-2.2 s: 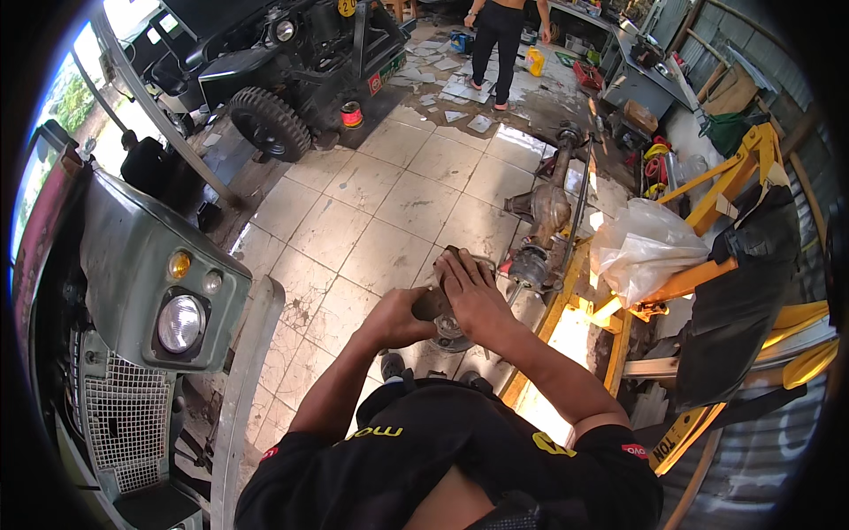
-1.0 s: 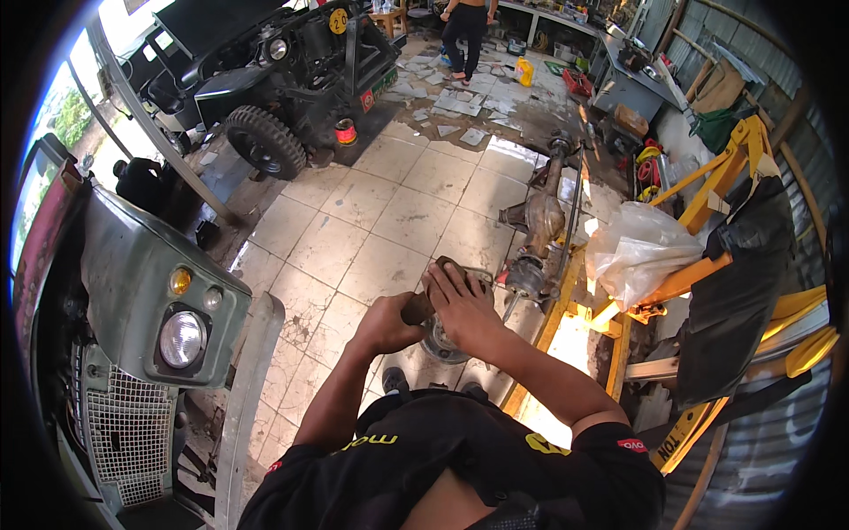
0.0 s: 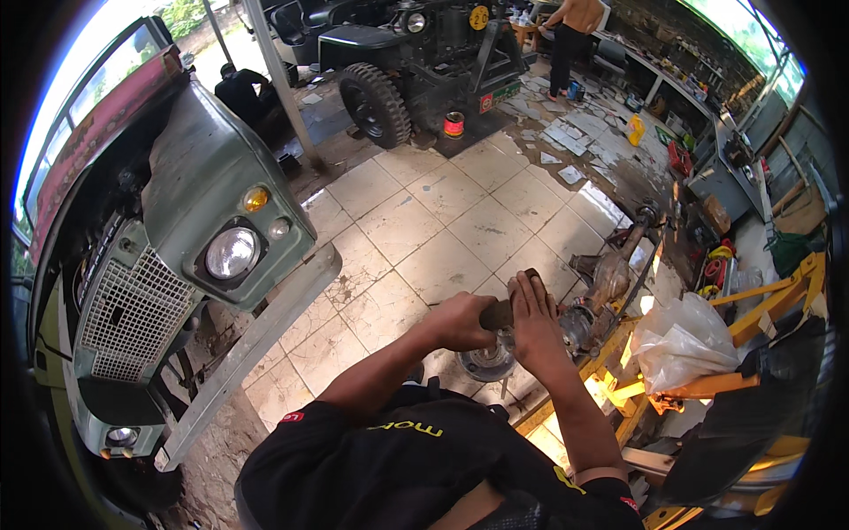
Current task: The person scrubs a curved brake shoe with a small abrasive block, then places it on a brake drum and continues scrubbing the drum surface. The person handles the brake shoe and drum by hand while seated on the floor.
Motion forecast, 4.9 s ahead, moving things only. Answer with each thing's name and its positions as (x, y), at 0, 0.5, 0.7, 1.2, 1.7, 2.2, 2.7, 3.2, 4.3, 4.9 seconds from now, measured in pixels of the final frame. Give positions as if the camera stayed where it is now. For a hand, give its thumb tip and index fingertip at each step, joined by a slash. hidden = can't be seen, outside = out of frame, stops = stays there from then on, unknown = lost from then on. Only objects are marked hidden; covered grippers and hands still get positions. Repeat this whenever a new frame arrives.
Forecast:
curved rusty brake shoe: (494, 317) (479, 314) (484, 319) (481, 317) (476, 303) (482, 301) (499, 293) (487, 298) (488, 310) (494, 319)
piece of brown sandpaper: (531, 285) (516, 287) (523, 285) (515, 276) (511, 274) (513, 265) (531, 249) (524, 261) (524, 276) (535, 282)
left hand: (490, 338)/(490, 314) (483, 336)/(479, 312) (482, 340)/(483, 314) (478, 337)/(477, 310) (480, 324)/(477, 301) (485, 319)/(483, 293) (496, 311)/(497, 284) (488, 319)/(487, 293) (493, 332)/(494, 305) (489, 342)/(493, 314)
right hand: (517, 322)/(515, 280) (505, 327)/(502, 285) (510, 326)/(507, 282) (501, 315)/(500, 275) (502, 315)/(499, 272) (505, 305)/(498, 263) (520, 286)/(518, 246) (515, 296)/(512, 258) (508, 315)/(509, 276) (522, 319)/(526, 277)

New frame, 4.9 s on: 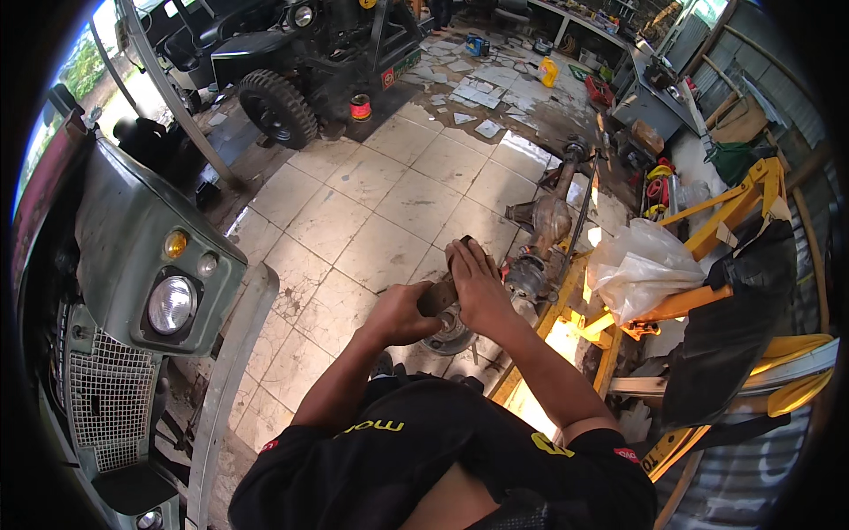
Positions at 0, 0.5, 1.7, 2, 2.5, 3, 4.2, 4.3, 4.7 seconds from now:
curved rusty brake shoe: (432, 299) (416, 277) (393, 300) (377, 288) (414, 285) (418, 278) (415, 289) (414, 285) (421, 290)
piece of brown sandpaper: (466, 250) (494, 234) (460, 249) (441, 251) (454, 213) (444, 221) (431, 235) (428, 230) (431, 238)
left hand: (433, 324)/(431, 294) (425, 304)/(414, 272) (400, 319)/(408, 291) (384, 310)/(394, 272) (409, 274)/(428, 269) (421, 274)/(420, 292) (422, 281)/(419, 299) (420, 282)/(419, 297) (427, 287)/(424, 293)
right hand: (462, 291)/(454, 248) (501, 272)/(497, 220) (479, 276)/(453, 236) (460, 283)/(432, 235) (485, 209)/(440, 201) (456, 222)/(434, 212) (431, 246)/(419, 239) (424, 257)/(413, 243) (439, 243)/(424, 241)

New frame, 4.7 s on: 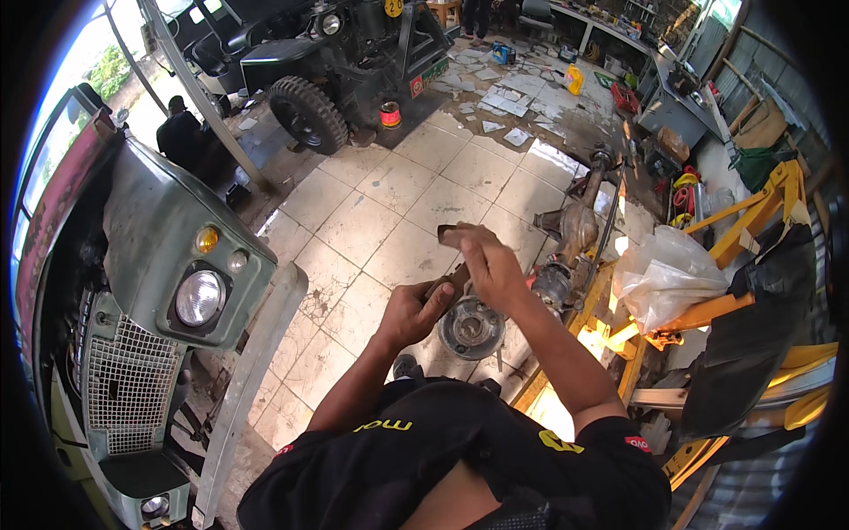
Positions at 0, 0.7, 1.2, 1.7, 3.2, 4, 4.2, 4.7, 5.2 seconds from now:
curved rusty brake shoe: (446, 288) (440, 281) (436, 284) (437, 282) (444, 298) (445, 298) (444, 307) (431, 299) (425, 299)
piece of brown sandpaper: (456, 236) (456, 225) (452, 225) (473, 232) (460, 237) (483, 251) (485, 257) (499, 271) (497, 277)
left hand: (451, 284)/(448, 291) (444, 278)/(440, 301) (440, 282)/(441, 301) (435, 280)/(439, 304) (446, 292)/(445, 306) (456, 300)/(453, 303) (470, 318)/(461, 293) (466, 321)/(465, 293) (461, 323)/(464, 295)
right hand: (463, 240)/(449, 239) (457, 241)/(445, 236) (456, 239)/(443, 231) (510, 210)/(477, 211) (471, 254)/(456, 245) (505, 251)/(475, 254) (513, 246)/(486, 249) (502, 290)/(494, 278) (510, 322)/(492, 282)

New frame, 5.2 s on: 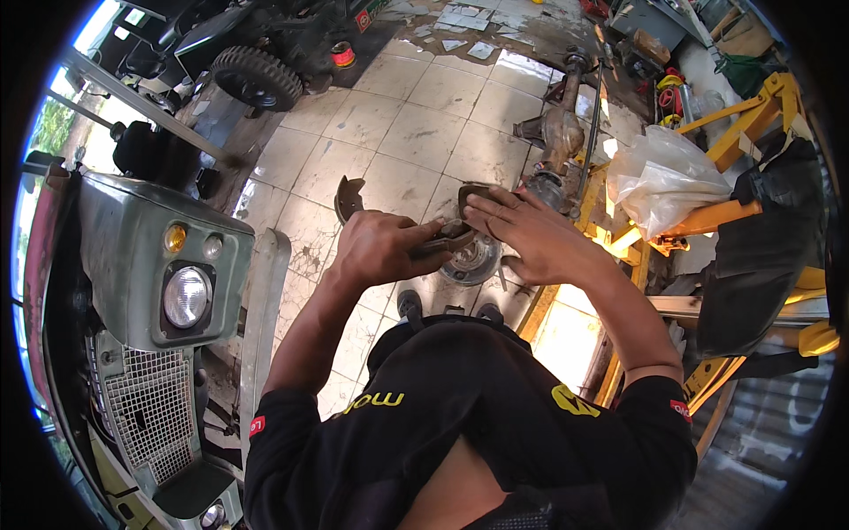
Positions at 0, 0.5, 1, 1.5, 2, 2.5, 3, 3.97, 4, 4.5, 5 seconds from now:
curved rusty brake shoe: (398, 240) (405, 238) (413, 233) (435, 230) (446, 247) (388, 215) (381, 207) (401, 218) (400, 217) (385, 212) (373, 206)
piece of brown sandpaper: (475, 200) (472, 197) (474, 205) (496, 249) (476, 250) (474, 192) (473, 204) (494, 199) (494, 198) (491, 198) (486, 200)
left hand: (443, 259)/(441, 226) (444, 261)/(444, 231) (447, 259)/(446, 229) (449, 186)/(452, 202) (422, 222)/(463, 247) (381, 190)/(385, 191) (380, 179)/(369, 138) (400, 188)/(393, 147) (402, 189)/(395, 148) (390, 183)/(377, 142) (371, 183)/(362, 152)
right hand: (499, 248)/(470, 206) (505, 245)/(465, 203) (483, 231)/(461, 206) (483, 239)/(481, 236) (491, 258)/(479, 254) (488, 219)/(470, 185) (480, 246)/(458, 202) (477, 224)/(467, 181) (477, 220)/(467, 177) (475, 224)/(466, 181) (472, 228)/(456, 183)

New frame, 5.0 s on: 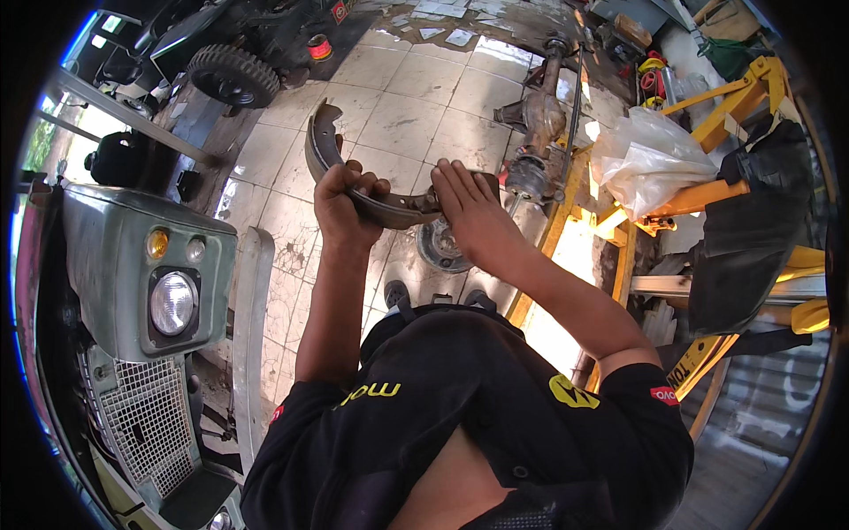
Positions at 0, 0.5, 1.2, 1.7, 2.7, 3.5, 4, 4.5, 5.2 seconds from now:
curved rusty brake shoe: (357, 196) (345, 195) (344, 199) (343, 198) (349, 212) (358, 211) (348, 211) (345, 221) (350, 213)
piece of brown sandpaper: (472, 185) (456, 192) (464, 171) (467, 170) (453, 187) (459, 176) (457, 182) (451, 200) (449, 188)
left hand: (354, 172)/(345, 141) (343, 180)/(321, 129) (365, 190)/(327, 142) (375, 193)/(330, 140) (354, 193)/(326, 149) (372, 199)/(342, 149) (363, 200)/(334, 153) (351, 207)/(328, 161) (359, 198)/(338, 157)
right hand: (459, 214)/(441, 169) (466, 219)/(447, 169) (461, 214)/(450, 165) (462, 212)/(450, 166) (454, 220)/(437, 178) (458, 213)/(441, 170) (461, 221)/(436, 178) (456, 240)/(431, 201) (460, 234)/(430, 189)

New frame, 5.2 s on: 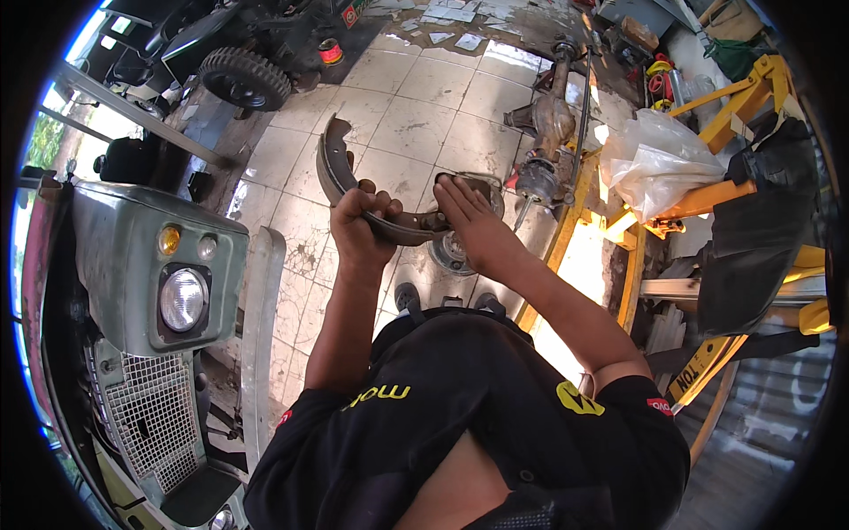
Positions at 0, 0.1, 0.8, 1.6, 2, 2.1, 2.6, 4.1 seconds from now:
curved rusty brake shoe: (362, 212) (365, 211) (363, 205) (374, 218) (371, 215) (373, 213) (383, 209) (373, 206)
piece of brown sandpaper: (459, 189) (460, 189) (459, 194) (449, 207) (448, 206) (441, 198) (448, 189) (458, 181)
left hand: (371, 197)/(350, 157) (370, 198)/(349, 156) (368, 191)/(350, 159) (375, 200)/(366, 172) (378, 198)/(359, 169) (378, 195)/(360, 165) (391, 190)/(380, 165) (377, 188)/(366, 169)
right hand: (470, 234)/(440, 189) (468, 235)/(440, 191) (462, 230)/(439, 190) (468, 249)/(450, 197) (468, 251)/(446, 192) (459, 244)/(439, 184) (460, 242)/(446, 176) (460, 224)/(452, 176)

